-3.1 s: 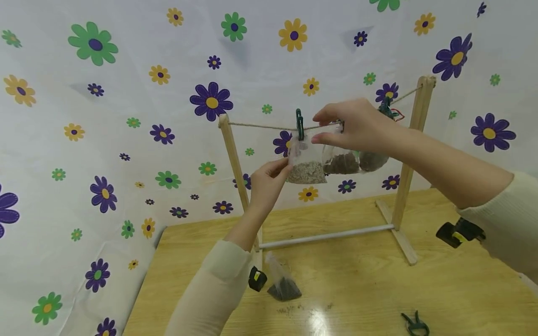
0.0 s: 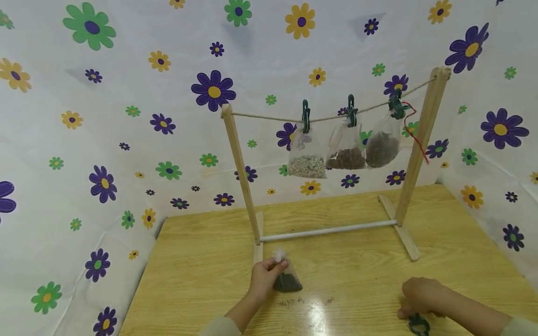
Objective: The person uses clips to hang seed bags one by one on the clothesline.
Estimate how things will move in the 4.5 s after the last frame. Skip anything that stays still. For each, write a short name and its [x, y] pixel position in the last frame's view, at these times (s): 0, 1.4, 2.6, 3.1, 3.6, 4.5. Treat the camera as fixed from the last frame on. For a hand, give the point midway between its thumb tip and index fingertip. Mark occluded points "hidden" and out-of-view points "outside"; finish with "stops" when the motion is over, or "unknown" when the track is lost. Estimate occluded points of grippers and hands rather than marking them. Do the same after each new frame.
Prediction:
small bag of dark green seeds: [287, 277] [282, 250] [284, 188] [278, 168] [278, 161] [281, 160]
dark green plastic clip: [419, 325] [372, 258] [310, 185] [273, 139] [277, 114] [267, 121]
left hand: [278, 255] [273, 230] [273, 164] [260, 140] [261, 131] [266, 132]
right hand: [387, 300] [352, 259] [294, 188] [262, 139] [264, 107] [257, 111]

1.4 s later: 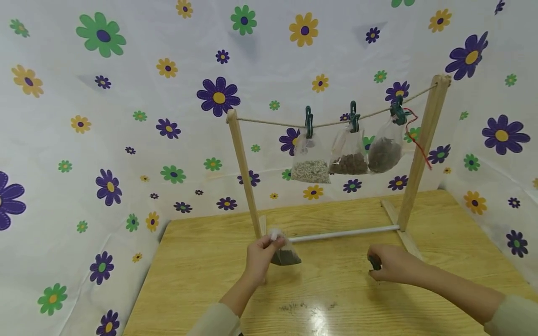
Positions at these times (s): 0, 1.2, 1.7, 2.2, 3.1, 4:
small bag of dark green seeds: [285, 253] [288, 192] [282, 171] [282, 165] [285, 164] [281, 168]
dark green plastic clip: [375, 262] [313, 188] [277, 143] [281, 119] [271, 126] [272, 122]
left hand: [275, 233] [276, 168] [263, 144] [265, 136] [270, 137] [260, 147]
right hand: [355, 263] [297, 192] [266, 143] [269, 112] [261, 116] [275, 110]

